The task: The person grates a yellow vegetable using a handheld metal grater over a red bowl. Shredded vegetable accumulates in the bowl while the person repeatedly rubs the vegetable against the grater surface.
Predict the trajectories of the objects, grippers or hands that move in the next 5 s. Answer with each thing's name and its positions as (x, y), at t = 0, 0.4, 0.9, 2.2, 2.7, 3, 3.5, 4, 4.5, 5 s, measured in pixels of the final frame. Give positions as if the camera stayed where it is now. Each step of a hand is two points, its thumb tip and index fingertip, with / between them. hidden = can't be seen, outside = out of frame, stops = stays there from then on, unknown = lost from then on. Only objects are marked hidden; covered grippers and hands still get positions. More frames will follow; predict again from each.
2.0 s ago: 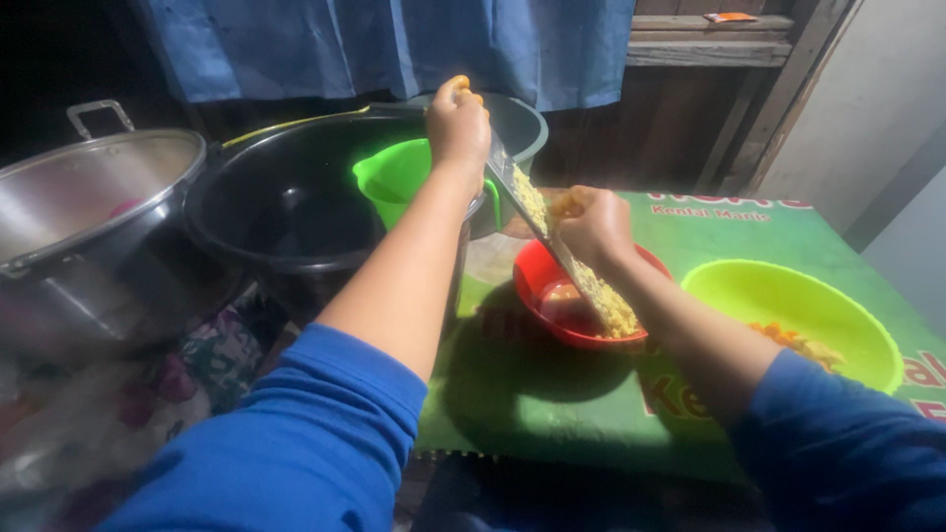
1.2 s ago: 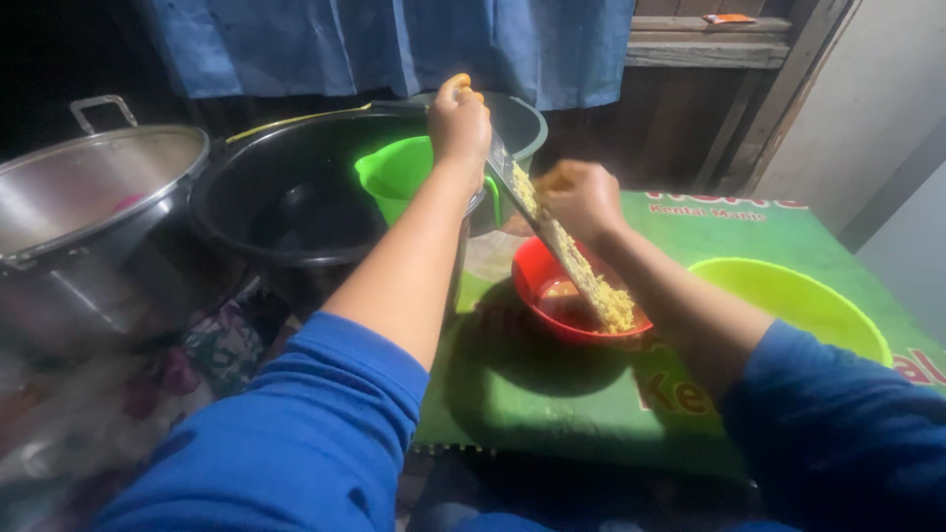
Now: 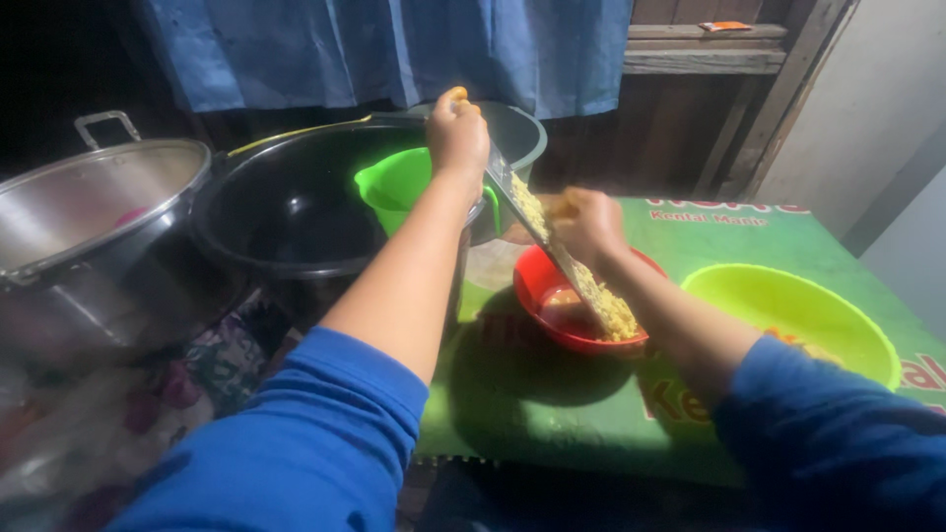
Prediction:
yellow vegetable piece: (556, 208) (537, 192) (536, 190) (579, 244) (571, 232) (543, 200) (545, 203) (573, 231) (563, 225) (573, 241)
right hand: (556, 223)/(549, 215) (548, 207)/(537, 196) (542, 201)/(537, 194) (576, 260)/(570, 247) (567, 247)/(560, 236) (546, 209)/(540, 206) (549, 212)/(547, 211) (571, 249)/(563, 239) (557, 233)/(551, 221) (571, 248)/(564, 241)

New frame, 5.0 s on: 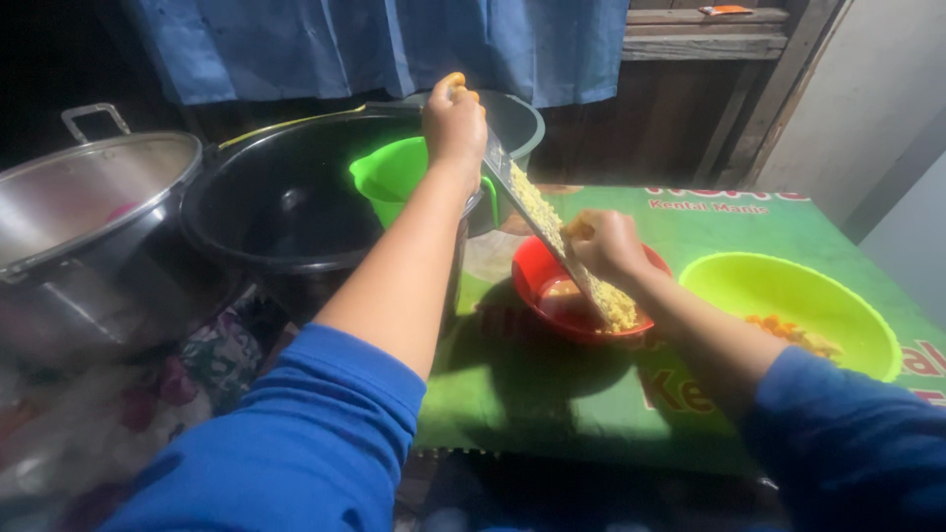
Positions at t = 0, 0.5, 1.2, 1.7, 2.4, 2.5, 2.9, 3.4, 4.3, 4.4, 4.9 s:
yellow vegetable piece: (573, 231) (549, 195) (565, 221) (567, 227) (548, 200) (562, 214) (559, 210) (519, 174) (591, 257) (587, 270) hidden
right hand: (571, 238)/(564, 230) (554, 215)/(548, 204) (561, 233)/(557, 223) (564, 239)/(558, 229) (553, 217)/(547, 208) (560, 229)/(554, 223) (557, 228)/(552, 221) (523, 183)/(522, 175) (592, 258)/(594, 260) (590, 270)/(586, 265) (699, 272)/(701, 272)

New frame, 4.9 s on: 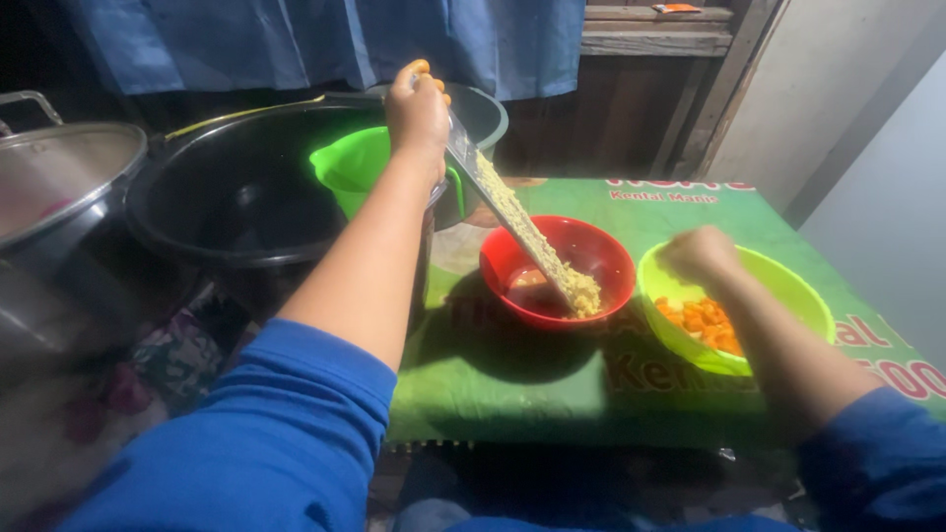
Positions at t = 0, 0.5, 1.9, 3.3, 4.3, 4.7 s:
yellow vegetable piece: hidden hidden (520, 194) (527, 195) (513, 172) (497, 159)
right hand: (662, 259)/(664, 258) (667, 301)/(668, 299) (526, 198)/(529, 201) (523, 194)/(530, 197) (516, 185)/(514, 178) (512, 174)/(497, 157)

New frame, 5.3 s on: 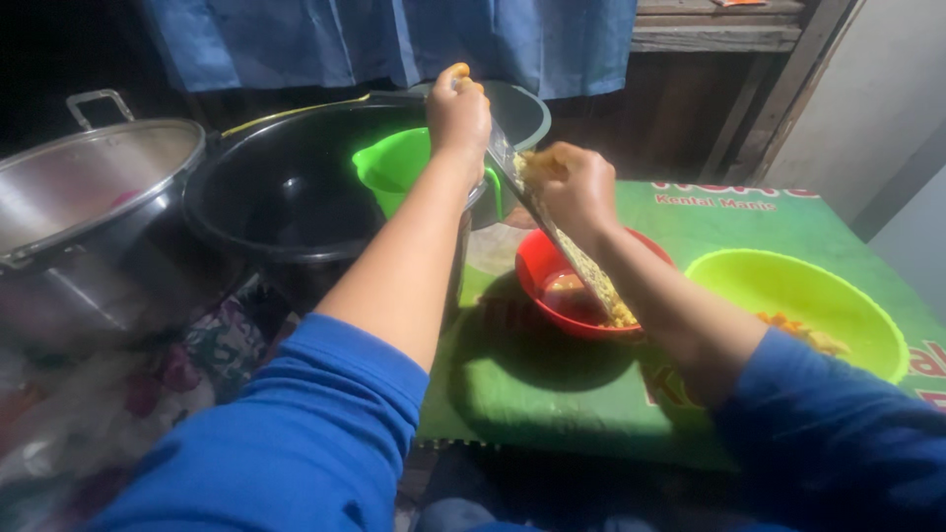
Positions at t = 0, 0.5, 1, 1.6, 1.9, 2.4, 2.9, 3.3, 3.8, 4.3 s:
yellow vegetable piece: (538, 164) (535, 160) (535, 167) (549, 183) (570, 205) (569, 207) (573, 216) (576, 223) stops
right hand: (547, 178)/(538, 164) (537, 168)/(533, 154) (547, 183)/(535, 166) (553, 194)/(544, 179) (560, 211)/(562, 206) (562, 214)/(562, 209) (562, 217)/(566, 213) (567, 224)/(571, 222) stops

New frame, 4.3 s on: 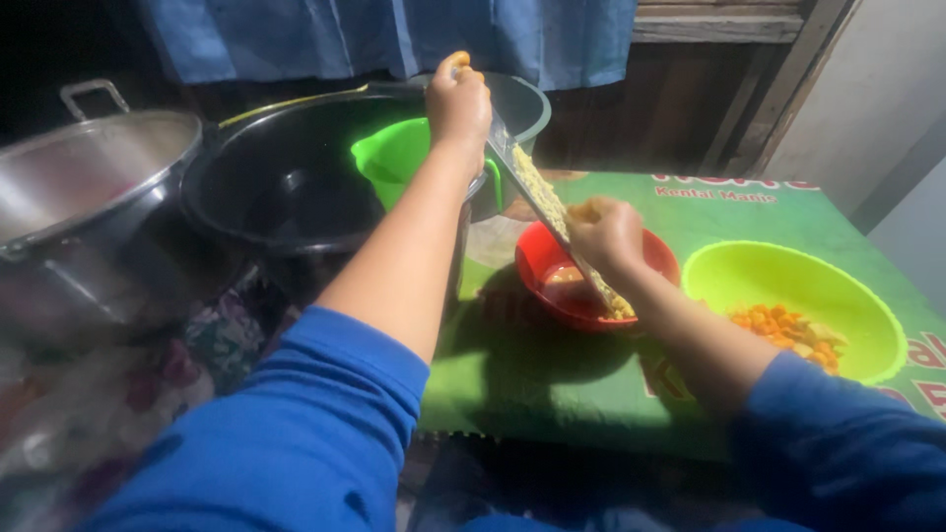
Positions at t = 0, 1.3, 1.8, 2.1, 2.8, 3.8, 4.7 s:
yellow vegetable piece: (579, 213) (554, 173) (564, 187) (586, 229) (574, 206) (575, 208) (588, 229)
right hand: (569, 217)/(570, 210) (555, 190)/(549, 178) (563, 208)/(557, 197) (576, 232)/(577, 228) (563, 215)/(564, 207) (566, 213)/(565, 208) (575, 231)/(577, 227)

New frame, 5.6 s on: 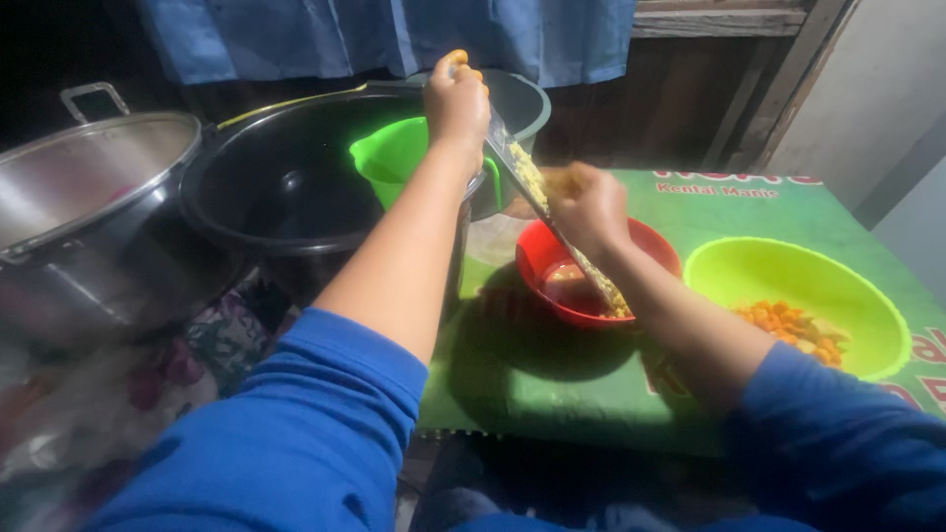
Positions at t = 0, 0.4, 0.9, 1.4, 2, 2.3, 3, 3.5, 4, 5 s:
yellow vegetable piece: (556, 180) (543, 170) (550, 171) (556, 181) (546, 171) (586, 224) (560, 182) (554, 160) (592, 230) (565, 185)
right hand: (553, 198)/(553, 187) (549, 183)/(543, 171) (556, 193)/(546, 173) (553, 195)/(553, 187) (550, 190)/(542, 173) (574, 231)/(578, 228) (553, 198)/(554, 192) (548, 173)/(545, 167) (569, 235)/(581, 237) (569, 204)/(556, 185)

